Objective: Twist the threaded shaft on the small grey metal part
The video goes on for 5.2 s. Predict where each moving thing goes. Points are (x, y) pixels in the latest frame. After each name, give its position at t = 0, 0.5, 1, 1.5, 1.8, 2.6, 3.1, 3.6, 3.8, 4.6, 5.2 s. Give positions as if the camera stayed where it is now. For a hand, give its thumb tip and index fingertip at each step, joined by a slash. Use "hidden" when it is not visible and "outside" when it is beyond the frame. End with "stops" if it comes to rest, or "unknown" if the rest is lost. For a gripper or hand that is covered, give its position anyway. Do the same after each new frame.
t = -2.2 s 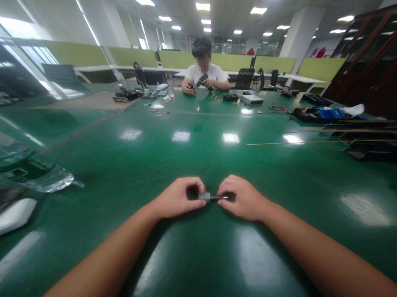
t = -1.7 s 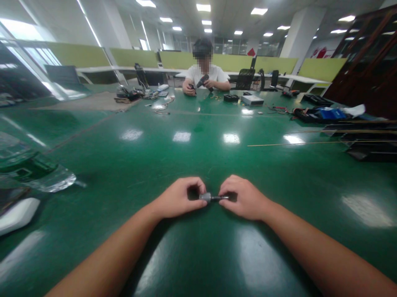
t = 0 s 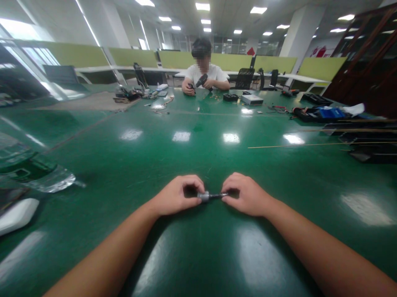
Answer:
right hand: (224, 199)/(223, 198) (226, 199)/(224, 197) (228, 198)/(226, 196) (230, 196)/(227, 196) (233, 194)/(231, 193) (216, 203)/(214, 198) (218, 202)/(214, 200) (217, 203)/(214, 201) stops

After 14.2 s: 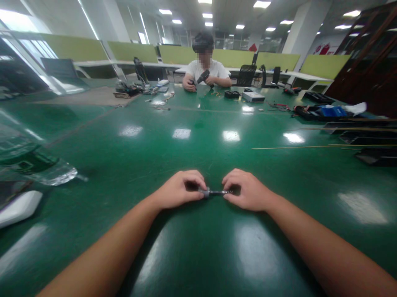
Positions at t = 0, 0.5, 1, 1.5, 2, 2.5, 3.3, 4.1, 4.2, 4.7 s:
small grey metal part with black threaded shaft: (212, 192) (211, 192) (210, 192) (208, 190) (204, 192) (204, 191) (202, 193) (202, 193) (203, 193) (205, 194)
left hand: (205, 196)/(208, 194) (206, 197)/(207, 195) (205, 196)/(205, 194) (203, 193)/(201, 192) (198, 195)/(197, 195) (196, 195)/(196, 195) (195, 199)/(193, 196) (198, 199)/(194, 196) (199, 199)/(196, 196) (201, 201)/(198, 197)
right hand: (227, 196)/(226, 195) (227, 197)/(226, 195) (225, 196)/(225, 194) (220, 195)/(220, 193) (217, 197)/(217, 194) (217, 197)/(217, 194) (218, 199)/(217, 197) (216, 195)/(215, 194) (212, 197)/(212, 196) (212, 201)/(208, 195)

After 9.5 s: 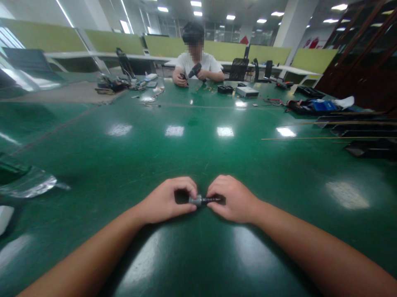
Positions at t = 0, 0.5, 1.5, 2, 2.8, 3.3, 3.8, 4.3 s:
right hand: (210, 205)/(209, 202) (211, 205)/(210, 202) (213, 205)/(212, 202) (213, 204)/(211, 201) (215, 203)/(213, 200) (216, 202)/(214, 200) (218, 201)/(215, 199) (219, 201)/(217, 199)

